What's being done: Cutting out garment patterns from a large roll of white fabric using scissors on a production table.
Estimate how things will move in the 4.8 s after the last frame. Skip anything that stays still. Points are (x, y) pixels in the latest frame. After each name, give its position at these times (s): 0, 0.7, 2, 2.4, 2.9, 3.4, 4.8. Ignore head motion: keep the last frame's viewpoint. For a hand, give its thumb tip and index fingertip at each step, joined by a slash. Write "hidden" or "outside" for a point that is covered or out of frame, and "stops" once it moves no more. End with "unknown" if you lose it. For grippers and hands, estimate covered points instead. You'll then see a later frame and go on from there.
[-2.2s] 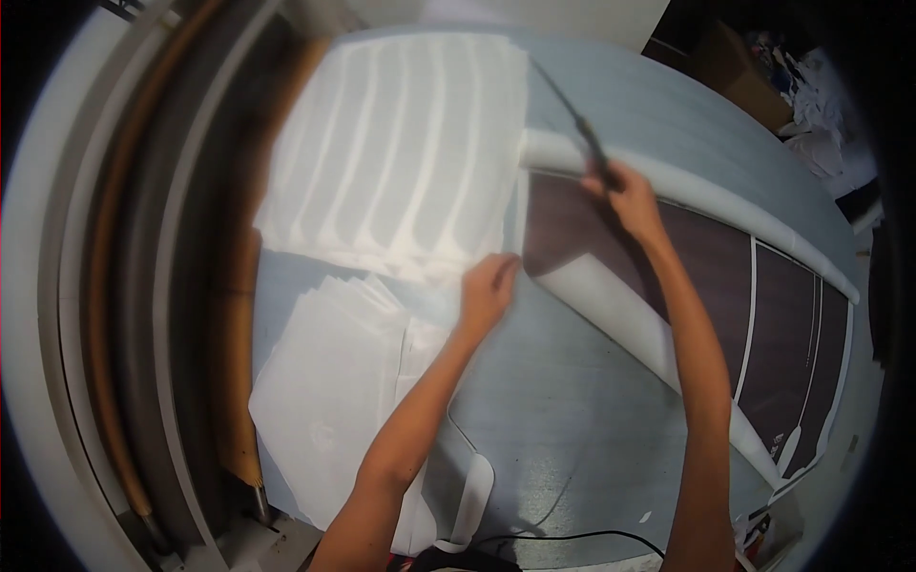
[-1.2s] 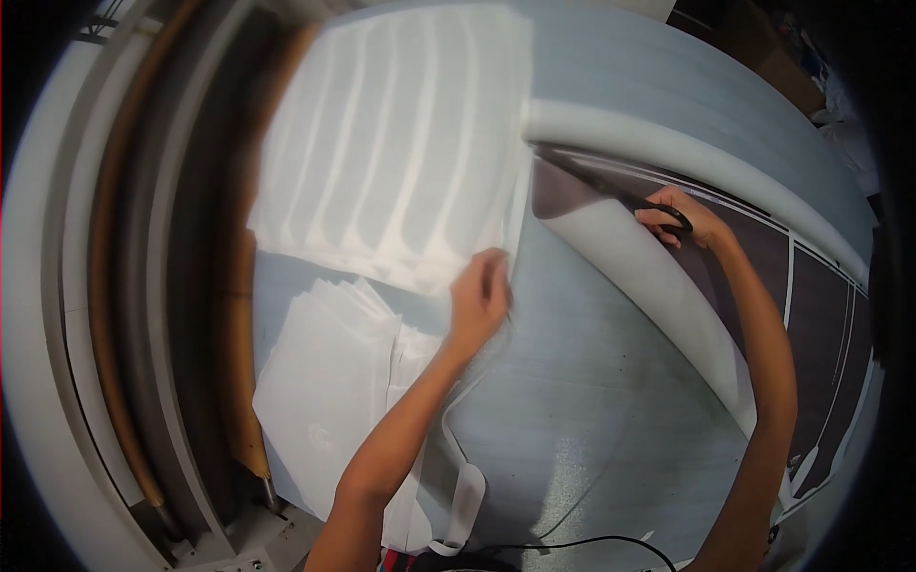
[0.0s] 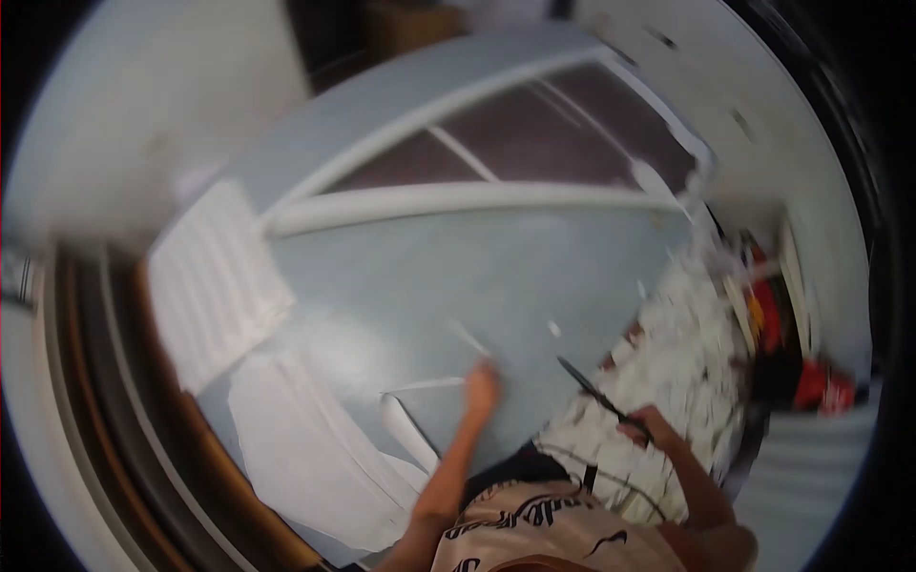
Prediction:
large black scissors: (604, 400) (667, 318) (624, 348) (615, 339) (587, 297) (572, 288) (515, 214)
white roll with maroon printed patterns: (494, 132) (482, 151) (512, 226) (499, 226) (491, 219) (489, 226) (484, 170)
maroon jersey pattern panel: hidden hidden (462, 300) (455, 301) (444, 287) (441, 286) (421, 285)
left hand: (492, 370)/(492, 368) (524, 197)/(501, 193) (576, 338)/(576, 349) (577, 338)/(573, 336) stops
right hand: (618, 428)/(633, 437) (676, 340)/(683, 348) (633, 364)/(639, 369) (623, 353)/(628, 360) (591, 310)/(601, 316) (576, 302)/(586, 310) (515, 228)/(527, 236)

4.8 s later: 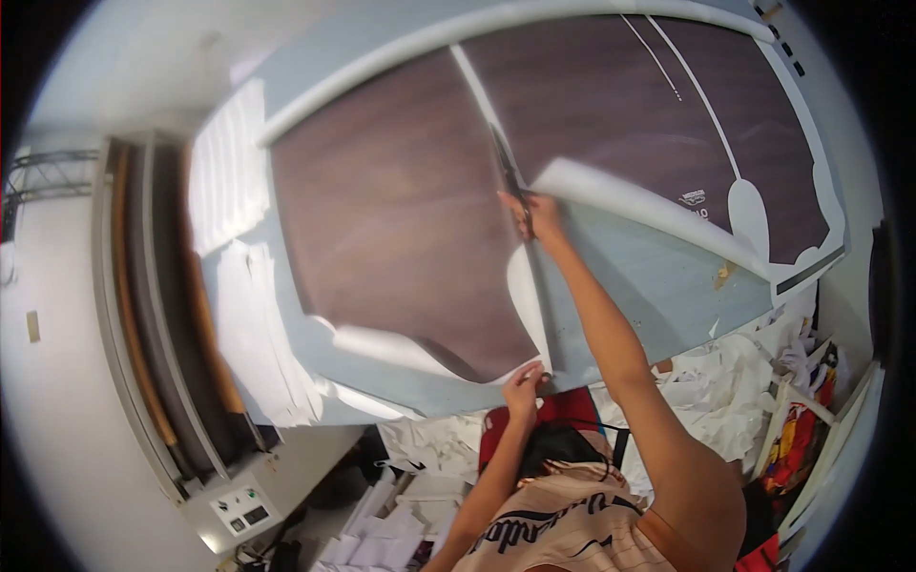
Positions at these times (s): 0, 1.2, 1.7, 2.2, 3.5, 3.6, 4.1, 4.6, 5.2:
large black scissors: (511, 174) (474, 84) (463, 73) (461, 67) (708, 181) (719, 206) (746, 262) (750, 295) (760, 289)
white roll with maroon printed patterns: (572, 100) (581, 61) (577, 52) (581, 52) (644, 101) stops
left hand: (540, 368)/(539, 362) (539, 366)/(539, 362) (538, 367)/(537, 363) (537, 368)/(537, 364) (538, 295)/(520, 278) (535, 326)/(526, 323) (548, 391)/(543, 394) (555, 388)/(545, 384) (596, 408)/(567, 391)
right hand: (502, 196)/(522, 212) (458, 91)/(479, 103) (449, 75)/(470, 89) (446, 71)/(466, 82) (712, 225)/(729, 213) (727, 249)/(740, 241) (751, 308)/(758, 302) (754, 329)/(759, 318) (759, 326)/(769, 313)

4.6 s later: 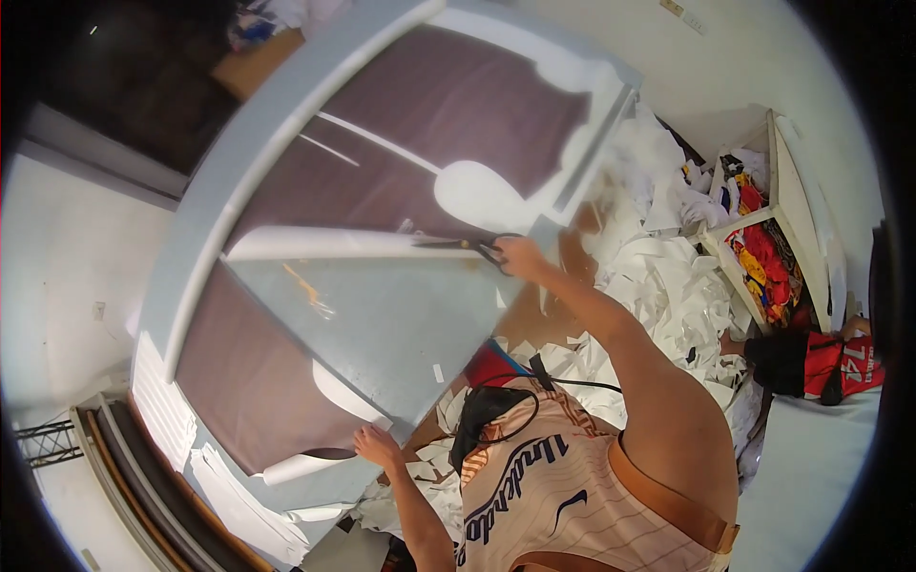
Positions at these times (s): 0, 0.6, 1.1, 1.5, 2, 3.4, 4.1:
large black scissors: (469, 245) (468, 234) (451, 247) (319, 218) (219, 217) stops
white roll with maroon printed patterns: (379, 157) (379, 157) (379, 157) (379, 157) (260, 206) (235, 203) (235, 203)
left hand: (377, 425)/(368, 426) (409, 421)/(376, 423) (381, 422)/(367, 424) (271, 302)/(260, 302) (237, 249)/(223, 252) (227, 253)/(218, 252) (229, 247)/(219, 247)
right hand: (504, 260)/(499, 249) (497, 257)/(498, 238) (482, 267)/(488, 257) (336, 232)/(338, 222) (234, 223)/(241, 209) (226, 212)/(233, 201) (228, 213)/(231, 202)

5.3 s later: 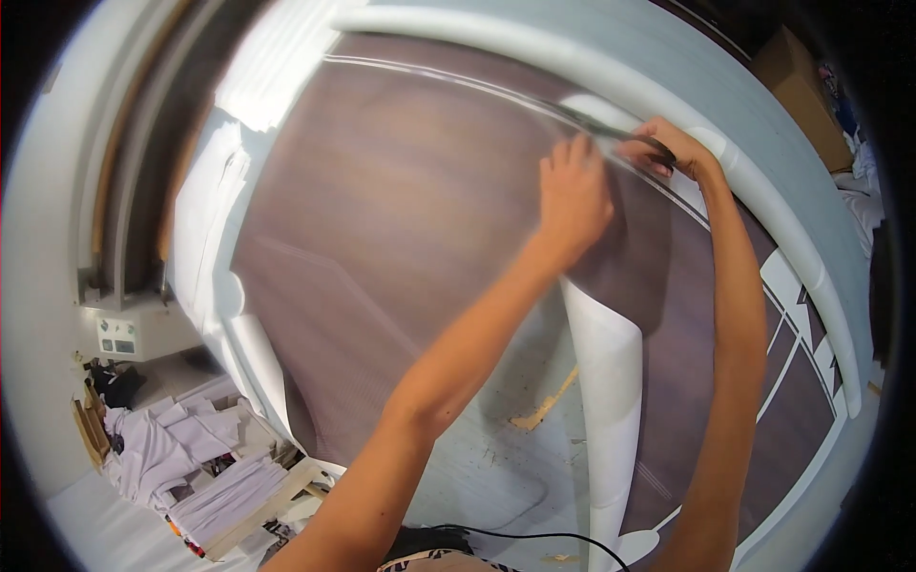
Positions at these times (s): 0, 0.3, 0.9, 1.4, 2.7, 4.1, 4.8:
large black scissors: (613, 134) (603, 126) (566, 130) (426, 113) (305, 98) outside outside
maroon jersey pattern panel: (394, 236) (393, 248) (368, 303) (324, 303) (332, 286) hidden hidden
left hand: (599, 189)/(595, 151) (575, 160)/(569, 128) (397, 125)/(377, 97) (318, 141)/(300, 120) (269, 134)/(272, 131) unknown
right hand: (615, 149)/(643, 161) (606, 140)/(637, 153) (592, 138)/(606, 162) (443, 124)/(457, 138) (313, 100)/(339, 102) outside outside

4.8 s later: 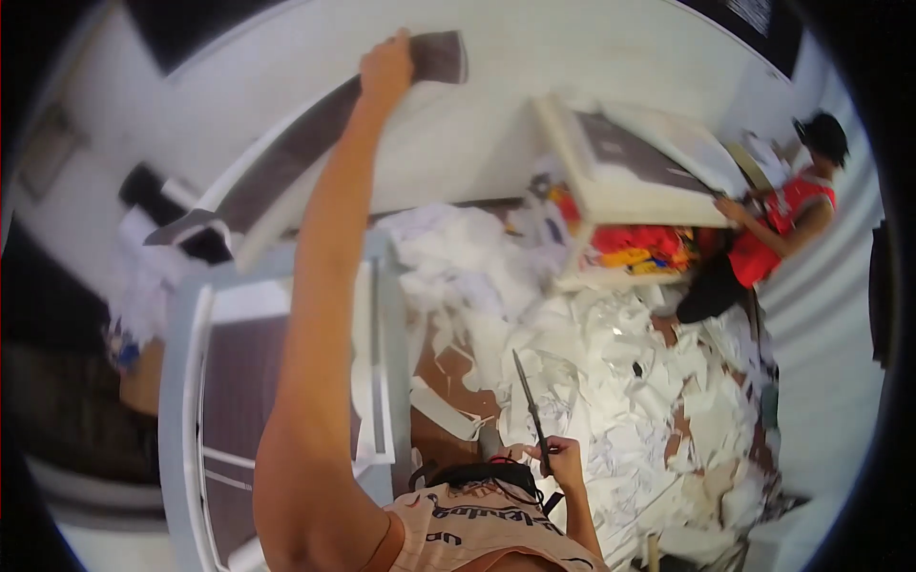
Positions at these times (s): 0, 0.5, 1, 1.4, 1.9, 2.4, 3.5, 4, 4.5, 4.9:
large black scissors: (534, 415) (615, 400) (518, 271) (518, 175) (514, 109) hidden (463, 314) (410, 351) (380, 415) (414, 475)
white roll with maroon printed patterns: (236, 408) (236, 408) (236, 408) (236, 408) (236, 408) (236, 408) (236, 408) (246, 402) (241, 465) (261, 489)
maroon jersey pattern panel: (293, 150) (579, 68) (501, 32) (491, 155) (506, 143) (586, 122) hidden hidden hidden hidden
left hand: (405, 45)/(402, 42) outside outside (371, 142)/(374, 137) (419, 162)/(410, 153) (522, 133)/(516, 135) (417, 416)/(410, 435) (360, 449)/(338, 458) (374, 505)/(360, 511) (395, 532)/(383, 534)
right hand: (526, 449)/(534, 455) (596, 418)/(595, 433) (514, 287)/(521, 299) (491, 170)/(491, 176) (522, 157)/(524, 161) (581, 144)/(586, 147) (477, 311)/(490, 306) (429, 352)/(434, 338) (393, 422)/(401, 411) (426, 476)/(444, 470)

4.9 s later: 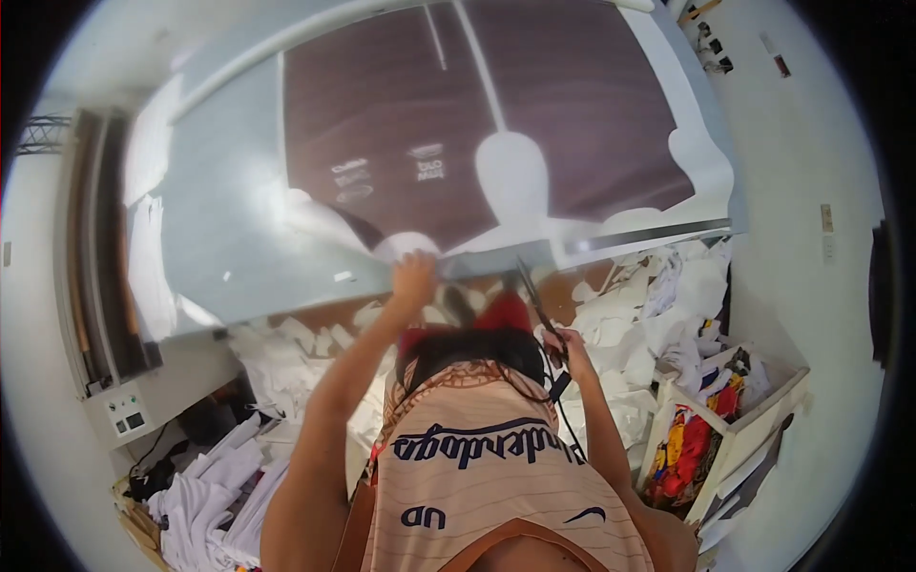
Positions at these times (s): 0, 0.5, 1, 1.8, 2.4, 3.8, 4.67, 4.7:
large black scissors: (541, 312) (502, 302) (418, 314) (303, 317) (300, 287) (305, 207) (282, 218) (280, 216)
white roll with maroon printed patterns: (487, 107) (451, 127) (402, 117) (291, 98) stops
left hand: (437, 276)/(430, 261) (333, 265)/(312, 269) (303, 277)/(281, 270) (299, 282)/(297, 270) (299, 281)/(296, 268) (288, 207)/(286, 219) (274, 180)/(278, 185) (274, 181)/(278, 186)
right hand: (545, 331)/(553, 349) (506, 323)/(511, 335) (428, 338)/(436, 343) (291, 336)/(302, 349) (291, 303)/(300, 315) (311, 226)/(319, 228) (273, 233)/(282, 243) (271, 232)/(281, 243)

